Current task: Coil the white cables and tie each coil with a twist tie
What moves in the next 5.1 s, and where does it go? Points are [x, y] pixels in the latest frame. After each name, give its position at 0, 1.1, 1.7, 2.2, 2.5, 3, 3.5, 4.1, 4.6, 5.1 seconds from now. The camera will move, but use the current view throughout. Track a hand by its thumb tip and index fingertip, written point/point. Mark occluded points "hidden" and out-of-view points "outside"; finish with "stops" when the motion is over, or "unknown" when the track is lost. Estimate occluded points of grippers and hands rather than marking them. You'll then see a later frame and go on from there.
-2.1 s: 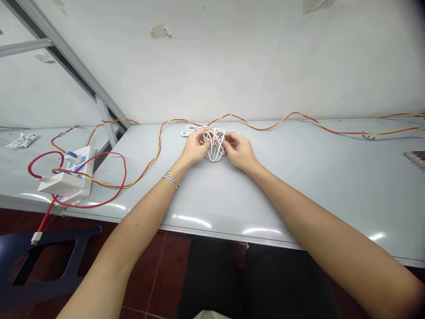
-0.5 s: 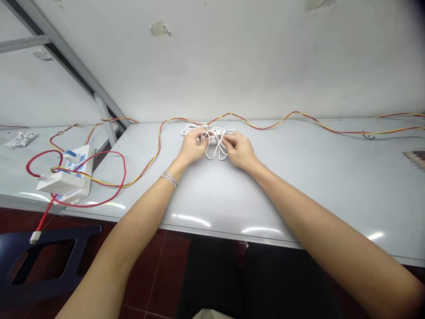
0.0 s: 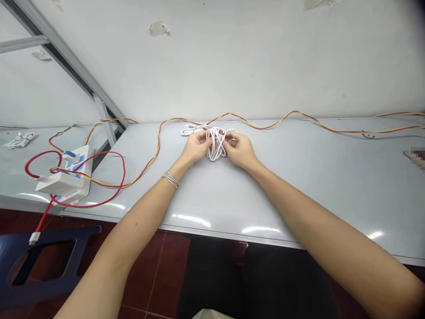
white cable: [216, 144] [217, 143] [202, 129] [206, 134] [212, 135] [216, 135] stops
left hand: [219, 137]/[218, 137] [225, 139]/[221, 149] [208, 126]/[208, 135] [213, 130]/[209, 139] [220, 137]/[220, 136] [222, 140]/[222, 127] [222, 136]/[226, 129] [223, 138]/[228, 132] [222, 142]/[228, 134] [222, 137]/[219, 146]
right hand: [221, 142]/[219, 139] [218, 142]/[224, 132] [223, 142]/[221, 136] [219, 145]/[217, 145] [215, 138]/[216, 140] [217, 137]/[220, 146] [213, 140]/[218, 144] [213, 138]/[221, 146] [214, 142]/[221, 146] [212, 144]/[218, 146]

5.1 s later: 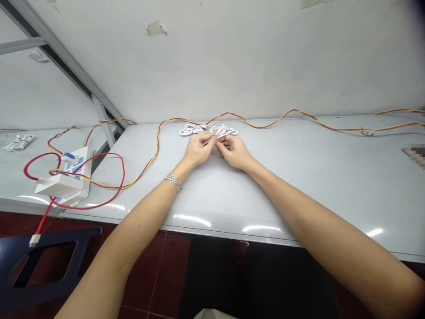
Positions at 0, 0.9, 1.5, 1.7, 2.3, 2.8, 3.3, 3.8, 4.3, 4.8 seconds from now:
white cable: [218, 135] [220, 143] [216, 147] [215, 148] [217, 148] [214, 151] [214, 144] [211, 145] [219, 140] [225, 137]
black twist tie: [216, 138] [215, 142] [215, 146] [216, 144] [217, 141] [214, 147] [212, 142] [210, 143] [217, 137] [218, 137]
left hand: [221, 136]/[218, 146] [218, 140]/[217, 143] [219, 148]/[215, 142] [219, 146]/[214, 145] [220, 142]/[219, 143] [217, 146]/[218, 146] [212, 140]/[215, 138] [209, 140]/[208, 141] [219, 136]/[214, 140] [222, 139]/[217, 140]
right hand: [211, 144]/[217, 146] [212, 146]/[219, 149] [214, 142]/[217, 147] [215, 142]/[219, 147] [221, 139]/[220, 143] [218, 140]/[214, 144] [213, 150]/[211, 138] [212, 146]/[211, 142] [215, 133]/[213, 156] [223, 130]/[216, 148]

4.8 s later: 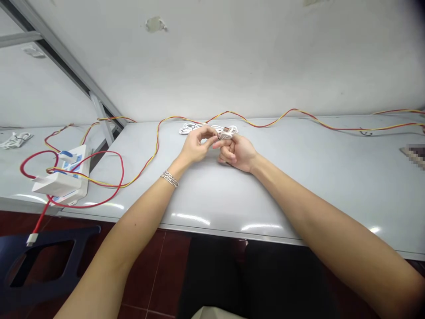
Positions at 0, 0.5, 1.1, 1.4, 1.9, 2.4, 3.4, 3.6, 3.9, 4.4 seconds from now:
white cable: [225, 136] [220, 138] [209, 134] [200, 134] stops
white cable: [224, 128] [224, 128] [224, 128] [224, 128] [227, 132] [214, 132] [220, 136] [218, 134] [216, 138] [223, 141]
black twist tie: [218, 136] [219, 137] [209, 133] [199, 134] hidden hidden hidden hidden hidden hidden
black twist tie: [225, 130] [225, 130] [225, 130] [225, 130] [229, 134] [215, 133] [217, 137] [214, 135] [214, 136] [216, 142]
left hand: [222, 137]/[217, 138] [222, 136]/[216, 138] [210, 143]/[210, 130] [192, 139]/[192, 129] [197, 130]/[195, 128] [217, 138]/[215, 135] [216, 137]/[215, 137] [214, 136]/[213, 138] [214, 137]/[212, 139] [218, 141]/[217, 144]
right hand: [223, 128]/[216, 146] [220, 126]/[224, 136] [223, 134]/[225, 126] [229, 143]/[227, 127] [235, 139]/[231, 129] [219, 141]/[220, 132] [217, 139]/[218, 138] [217, 140]/[216, 136] [219, 139]/[215, 137] [219, 142]/[222, 135]

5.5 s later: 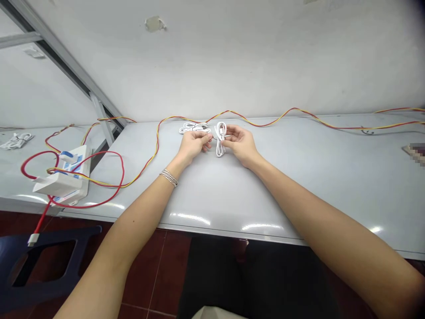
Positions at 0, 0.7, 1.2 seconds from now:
black twist tie: [214, 138] [206, 139] [208, 151]
left hand: [216, 135]/[211, 140] [206, 124]/[203, 133] [211, 137]/[208, 137]

